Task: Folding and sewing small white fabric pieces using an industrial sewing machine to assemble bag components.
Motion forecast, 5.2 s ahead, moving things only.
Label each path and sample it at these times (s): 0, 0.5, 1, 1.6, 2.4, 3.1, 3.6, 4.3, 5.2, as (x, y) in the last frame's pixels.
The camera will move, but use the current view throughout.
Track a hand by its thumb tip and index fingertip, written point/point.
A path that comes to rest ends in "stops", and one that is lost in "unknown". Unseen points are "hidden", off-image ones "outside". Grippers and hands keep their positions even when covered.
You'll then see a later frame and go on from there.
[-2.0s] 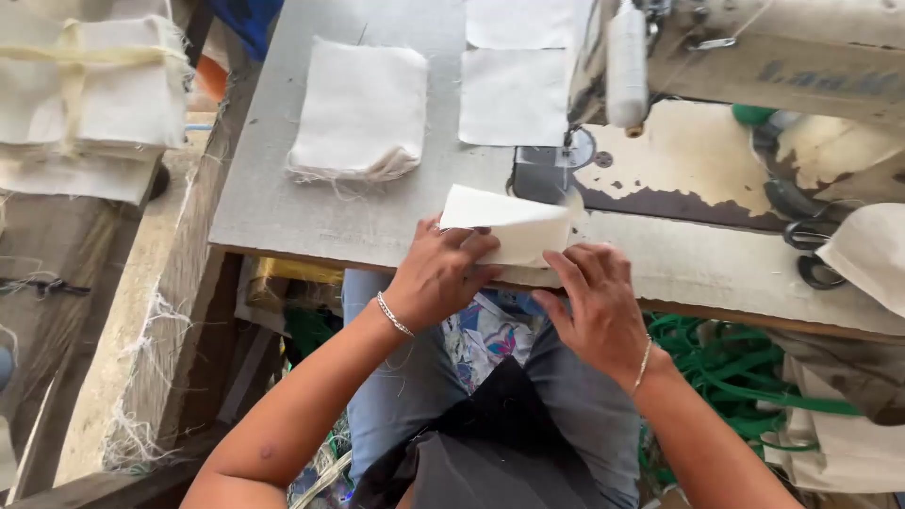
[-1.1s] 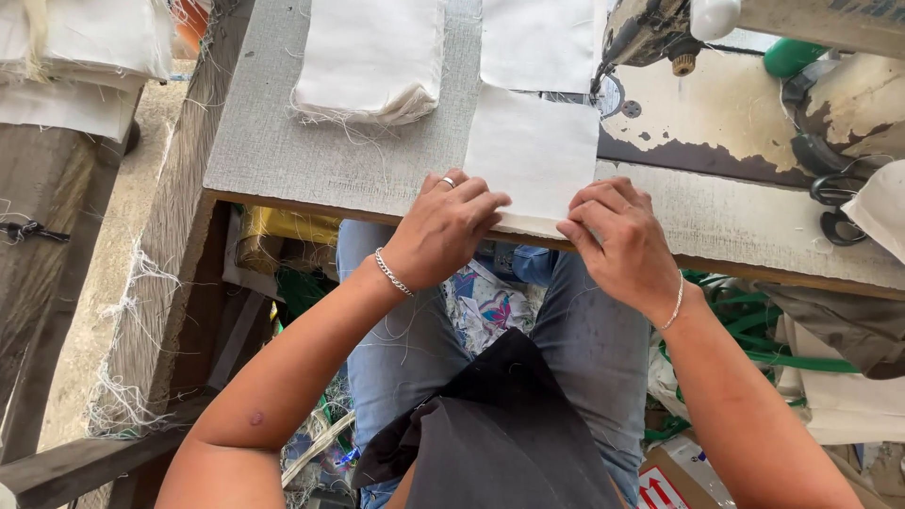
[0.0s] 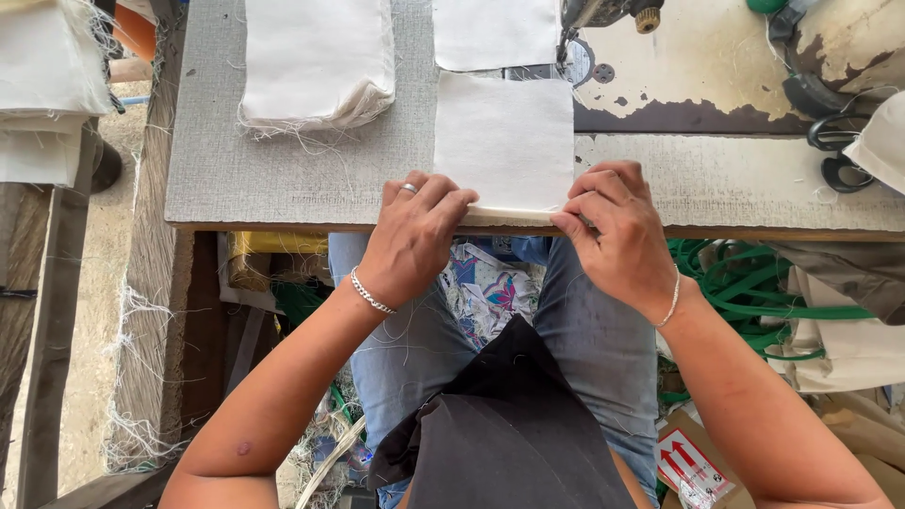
white fabric square: (503, 147) (472, 145) (491, 145) (497, 135) (498, 115) (504, 102) (495, 6) stops
white fabric square: hidden hidden hidden hidden hidden hidden hidden (315, 26) (344, 63)
left hand: (462, 207)/(473, 202) (471, 213)/(485, 211) (549, 193)/(561, 150) (567, 165)/(565, 109) (547, 172)/(562, 142) (537, 190)/(564, 168) (542, 103)/(552, 70) (348, 91)/(336, 96) (420, 97)/(416, 44)
right hand: (550, 213)/(568, 216) (543, 182)/(599, 169) (579, 111)/(585, 99) (564, 109)/(563, 88) (570, 161)/(566, 150) (572, 198)/(576, 156) (567, 123)/(584, 82) (569, 110)/(570, 58) (568, 110)/(583, 63)

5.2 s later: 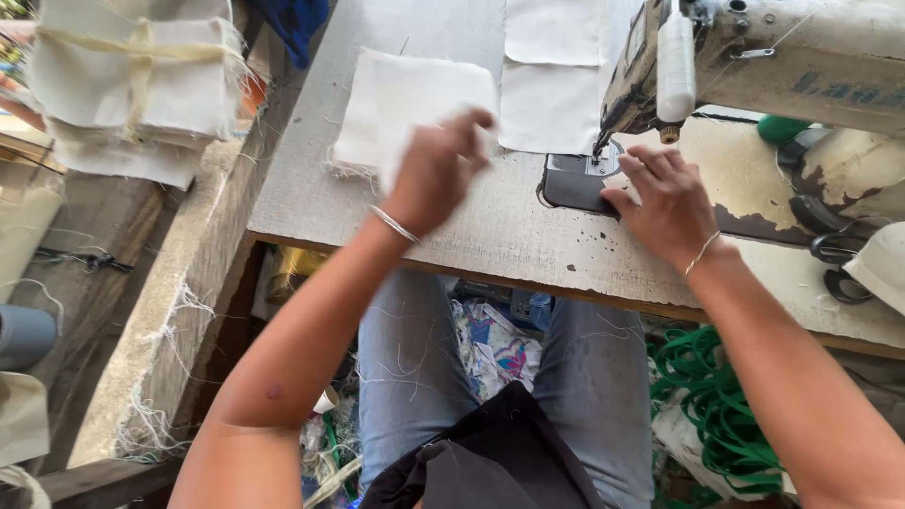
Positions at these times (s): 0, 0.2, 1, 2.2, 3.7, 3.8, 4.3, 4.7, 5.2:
white fabric square: (431, 130) (495, 192) (512, 206) (513, 210) (536, 202) (536, 201) (544, 184) (546, 183) (543, 128)
left hand: (483, 163)/(490, 124) (548, 269)/(552, 239) (486, 259)/(496, 255) (480, 253)/(487, 253) (587, 222)/(599, 188) (587, 223)/(600, 189) (573, 243)/(598, 229) (567, 262)/(591, 244) (575, 199)/(586, 186)
right hand: (603, 193)/(620, 158) (540, 284)/(546, 237) (563, 266)/(565, 266) (562, 261)/(579, 270) (591, 200)/(599, 167) (592, 199)/(598, 168) (595, 249)/(596, 225) (592, 278)/(596, 244) (597, 219)/(598, 186)

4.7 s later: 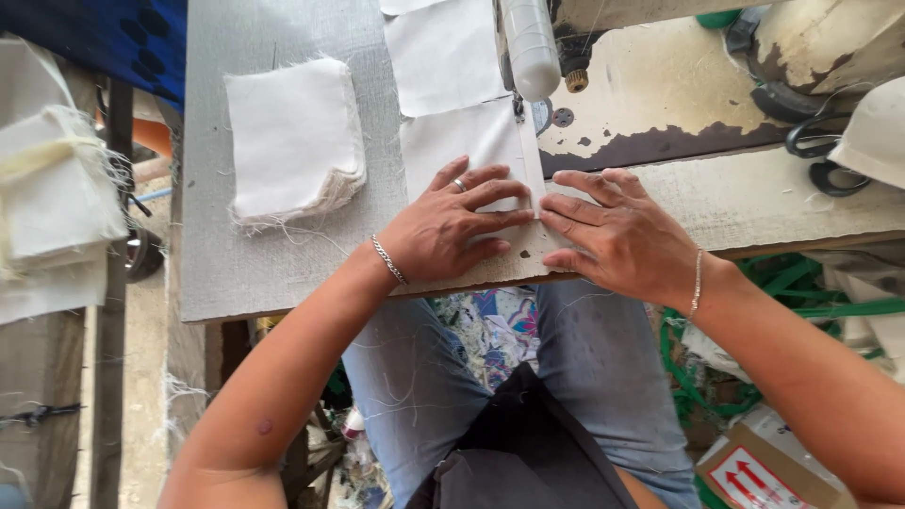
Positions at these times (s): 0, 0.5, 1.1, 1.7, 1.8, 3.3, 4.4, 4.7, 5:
white fabric square: (470, 163) (450, 98) (446, 77) stops
white fabric square: hidden hidden (290, 129) (286, 135) (286, 133) (297, 129) (385, 219) (421, 220) (434, 214)
left hand: (511, 250)/(533, 220) (503, 174)/(515, 151) (317, 204)/(309, 183) (321, 184)/(322, 184) (328, 180)/(311, 185) (282, 162)/(279, 156) (436, 299)/(450, 274) (428, 293)/(434, 292) (426, 281)/(436, 270)
right hand: (543, 260)/(538, 218) (531, 191)/(526, 148) (531, 165)/(528, 118) (526, 166)/(522, 119) (526, 165)/(523, 120) (527, 163)/(531, 124) (481, 274)/(449, 262) (492, 292)/(491, 277) (499, 270)/(505, 267)

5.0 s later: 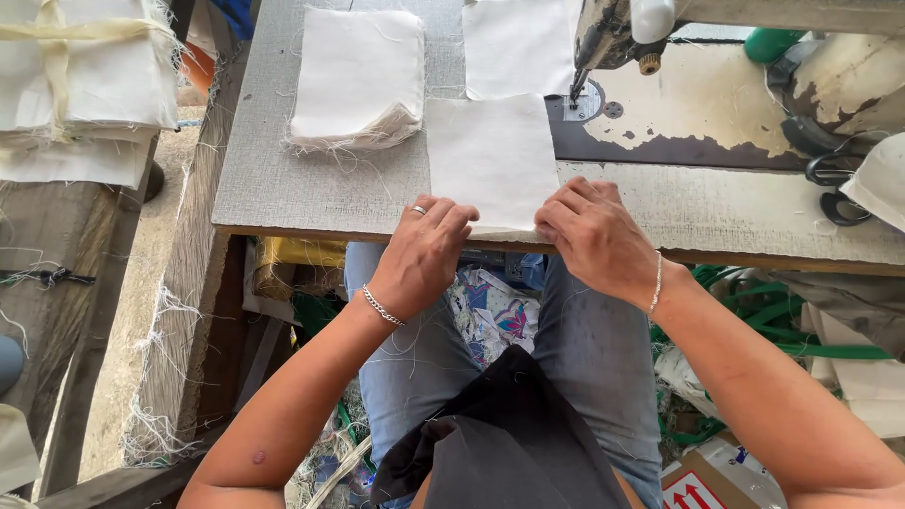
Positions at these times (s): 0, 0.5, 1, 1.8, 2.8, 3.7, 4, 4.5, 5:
white fabric square: (491, 164) (491, 164) (493, 162) (492, 158) (513, 165) (519, 144) stops
left hand: (466, 227)/(478, 219) (461, 229)/(476, 230) (481, 244)/(475, 229) (467, 209)/(462, 211) (571, 188)/(576, 147) (569, 195)/(582, 170) (558, 219)/(582, 190) (560, 233)/(569, 208) (562, 234)/(570, 207)
right hand: (537, 229)/(542, 228) (541, 233)/(539, 227) (545, 220)/(547, 221) (538, 199)/(569, 209) (577, 155)/(577, 124) (581, 194)/(582, 179) (582, 232)/(583, 197) stops

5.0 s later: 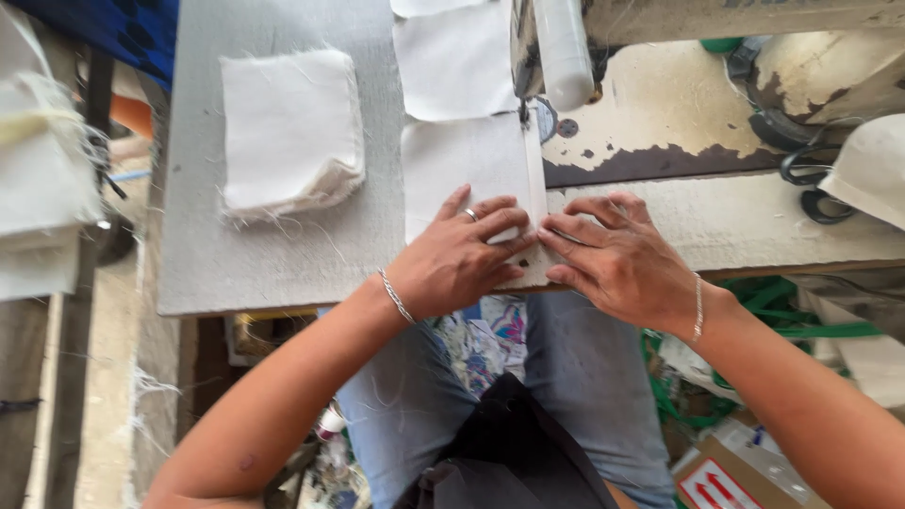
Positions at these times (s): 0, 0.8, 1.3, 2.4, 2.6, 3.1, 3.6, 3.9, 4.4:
white fabric square: (472, 178) (454, 69) stops
white fabric square: (291, 130) (291, 130) (292, 121) (447, 214) (444, 213) (443, 215) (442, 215) (439, 212) (441, 206)
left hand: (527, 275)/(533, 242) (481, 165)/(493, 118) (319, 179)/(323, 177) (460, 295)/(455, 276) (440, 292)/(441, 290) (438, 290)/(444, 285) (432, 292)/(431, 291) (426, 281)/(426, 284) (416, 264)/(415, 269)
right hand: (547, 272)/(538, 233) (532, 179)/(537, 140) (529, 177)/(528, 129) (500, 287)/(494, 274) (505, 276)/(501, 274) (506, 270)/(501, 262) (505, 271)/(505, 267) (503, 258)/(513, 262) (493, 242)/(529, 246)

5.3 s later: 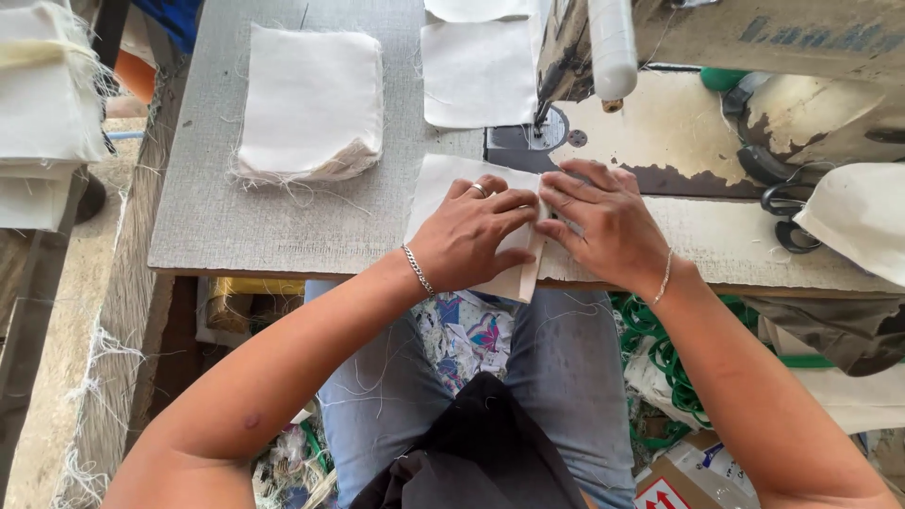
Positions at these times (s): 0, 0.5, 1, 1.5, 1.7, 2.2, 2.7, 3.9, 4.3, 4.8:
white fabric square: (475, 223) (484, 187) (487, 173) (490, 170) (489, 167) (481, 79) stops
white fabric square: hidden hidden hidden (321, 101) (321, 101) (321, 101) (315, 94) (398, 167) (439, 198) (445, 195)
left hand: (531, 257)/(536, 218) (541, 205)/(541, 167) (538, 195)/(544, 166) (527, 263)/(547, 228) (530, 256)/(548, 225) (528, 176)/(539, 142) (340, 179)/(335, 151) (464, 214)/(466, 220) (443, 270)/(437, 272) (425, 262)/(428, 261)
right hand: (537, 226)/(536, 193) (538, 167)/(537, 137) (539, 181)/(540, 152) (550, 270)/(545, 229) (551, 263)/(544, 225) (541, 186)/(549, 152) (541, 181)/(547, 137) (488, 250)/(486, 196) (498, 263)/(500, 263) (504, 254)/(499, 250)

